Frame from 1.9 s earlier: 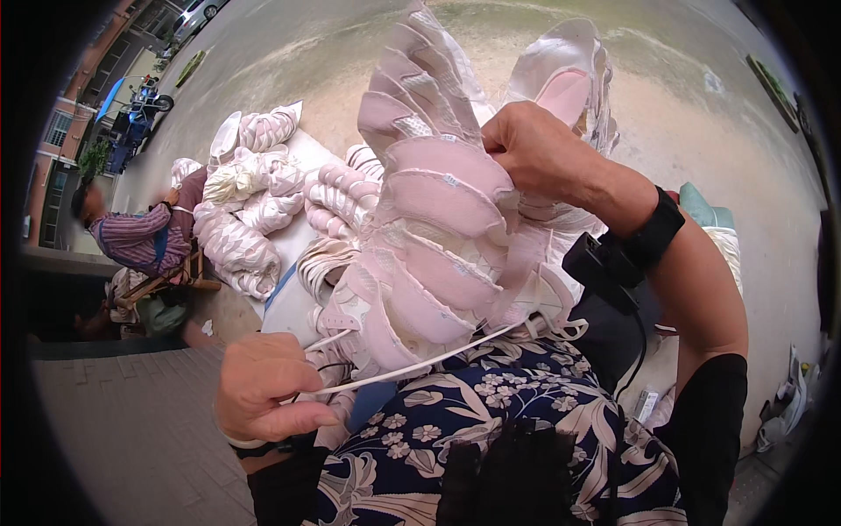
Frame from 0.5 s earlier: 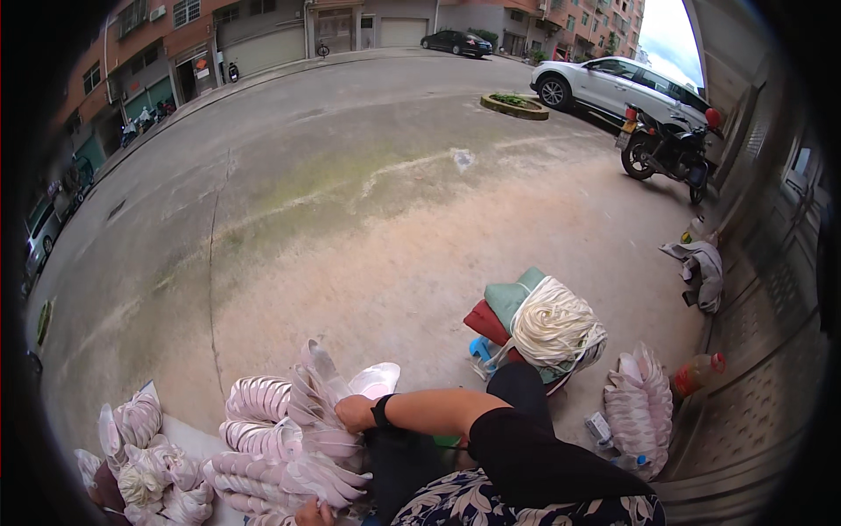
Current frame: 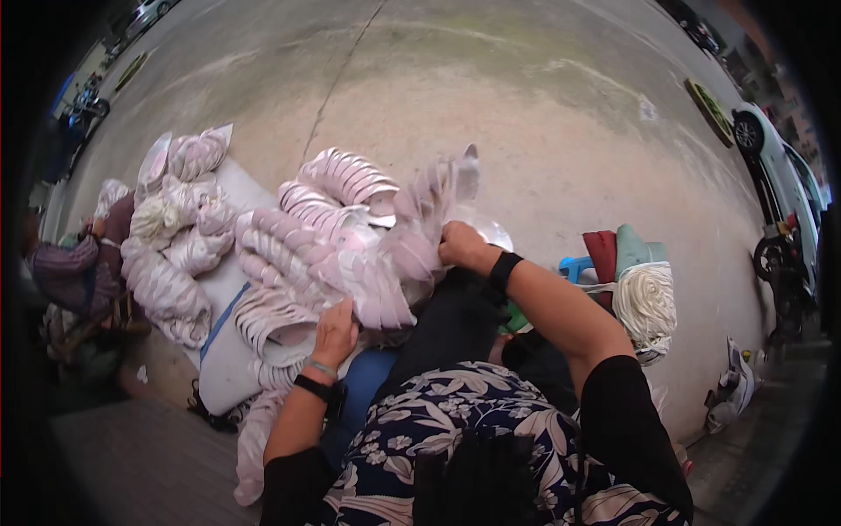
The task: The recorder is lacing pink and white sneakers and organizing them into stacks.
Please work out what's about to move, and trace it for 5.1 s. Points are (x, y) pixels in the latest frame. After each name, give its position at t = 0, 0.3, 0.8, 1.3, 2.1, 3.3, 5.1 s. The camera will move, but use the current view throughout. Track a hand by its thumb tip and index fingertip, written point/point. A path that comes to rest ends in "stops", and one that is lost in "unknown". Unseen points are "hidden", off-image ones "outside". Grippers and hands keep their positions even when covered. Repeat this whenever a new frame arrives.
strung stack of pink and white sneaker uppers: (401, 250) (402, 260) (409, 256) (417, 233) (409, 237) (430, 239) (417, 227)
left hand: (353, 323)/(352, 299) (363, 335)/(342, 297) (369, 315)/(343, 280) (383, 281)/(367, 247) (358, 272)/(353, 259) (377, 287)/(370, 265) (400, 296)/(383, 284)
right hand: (444, 250)/(442, 248) (444, 255)/(448, 254) (449, 269)/(446, 262) (442, 231)/(449, 236) (424, 248)/(434, 249) (461, 231)/(480, 237) (437, 219)/(445, 222)

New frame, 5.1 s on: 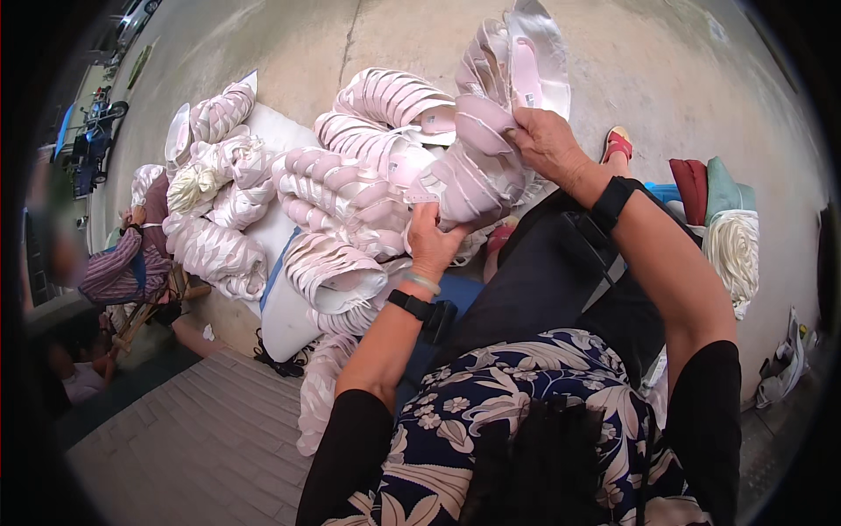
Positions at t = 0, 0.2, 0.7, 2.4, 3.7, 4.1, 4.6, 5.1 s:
strung stack of pink and white sneaker uppers: (484, 142) (470, 110) (466, 156) (484, 191) (466, 214) (464, 207) (476, 206) (468, 222)
pink and white sneaker upper: hidden hidden hidden (515, 125) (499, 142) (506, 144) (517, 144) (594, 135)
left hand: (466, 225)/(445, 211) (446, 194)/(435, 195) (419, 234)/(424, 214) (488, 242)/(481, 182) (434, 224)/(435, 204) (430, 183)/(419, 150) (477, 151)/(472, 128) (471, 172)/(480, 168)
right hand: (509, 133)/(518, 136) (495, 97)/(505, 98) (470, 145)/(487, 146) (488, 181)/(503, 196) (477, 220)/(495, 193) (480, 228)/(482, 200) (488, 211)/(489, 200) (604, 162)/(585, 138)

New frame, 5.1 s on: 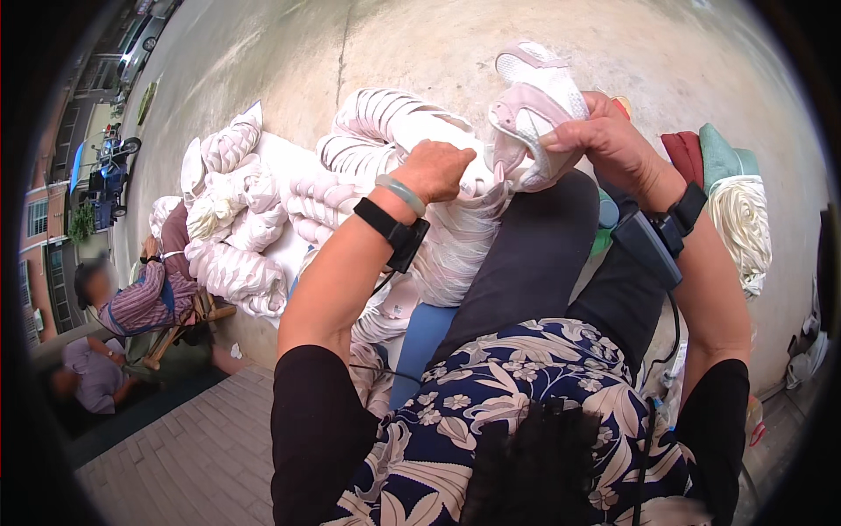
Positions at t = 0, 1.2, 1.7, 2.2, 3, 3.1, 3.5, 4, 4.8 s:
strung stack of pink and white sneaker uppers: (460, 224) (405, 181) (405, 181) (405, 181) (405, 181) (405, 181) (363, 228) (422, 182) (422, 182)
pink and white sneaker upper: (536, 116) (594, 245) (592, 220) (591, 217) (591, 207) (593, 208) (582, 222) (585, 203) (593, 210)
white bundling string: hidden (473, 233) (477, 211) (507, 238) (462, 201) (468, 200) (470, 265) (475, 230) (491, 213)
left hand: (448, 174)/(458, 169) (535, 264)/(513, 269) (544, 237)/(533, 237) (538, 152)/(532, 156) (551, 210)/(529, 200) (551, 225)/(538, 209) (566, 303)/(537, 309) (549, 264)/(534, 258) (563, 222)/(553, 218)
right hand: (549, 141)/(531, 121) (618, 278)/(602, 247) (614, 259)/(595, 221) (618, 250)/(597, 220) (617, 236)/(600, 213) (618, 235)/(603, 212) (623, 251)/(602, 219) (618, 221)/(607, 198) (602, 249)/(620, 224)

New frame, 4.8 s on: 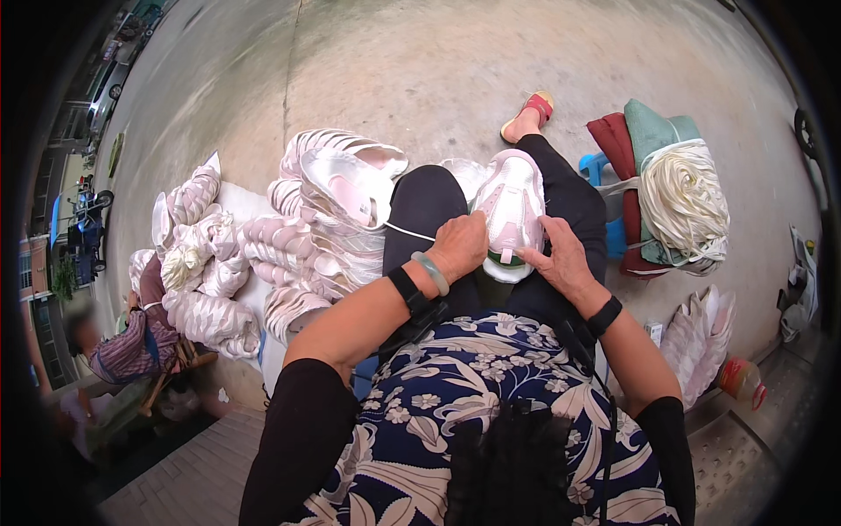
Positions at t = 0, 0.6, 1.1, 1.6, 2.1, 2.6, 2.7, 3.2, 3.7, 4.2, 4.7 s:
pink and white sneaker upper: (510, 213) (499, 219) (497, 215) (489, 209) (485, 210) (488, 215) (483, 217) (491, 214) (499, 209) stops
white bundling string: (413, 234) (411, 245) (408, 247) (406, 245) (403, 244) (402, 242) (399, 242) (403, 237) (397, 245) (388, 256) (388, 256)
flat white shoelace: hidden hidden hidden hidden hidden hidden hidden (669, 182) (648, 230) (558, 245) (520, 259)
left hand: (484, 230)/(474, 228) (481, 247)/(472, 245) (475, 242)/(467, 242) (474, 240)/(462, 238) (473, 245)/(459, 244) (466, 244)/(458, 244) (463, 245)/(455, 244) (471, 248)/(461, 244) (539, 268)/(552, 246) (502, 264)/(501, 262) (496, 271)/(491, 272)
right hand: (524, 250)/(541, 222) (515, 261)/(525, 227) (512, 254)/(520, 222) (511, 247)/(512, 224) (506, 244)/(509, 233) (663, 195)/(663, 194) (668, 183)/(668, 183) (671, 177)/(670, 179) (566, 249)/(571, 245) (638, 215)/(642, 206) (549, 252)/(557, 253)

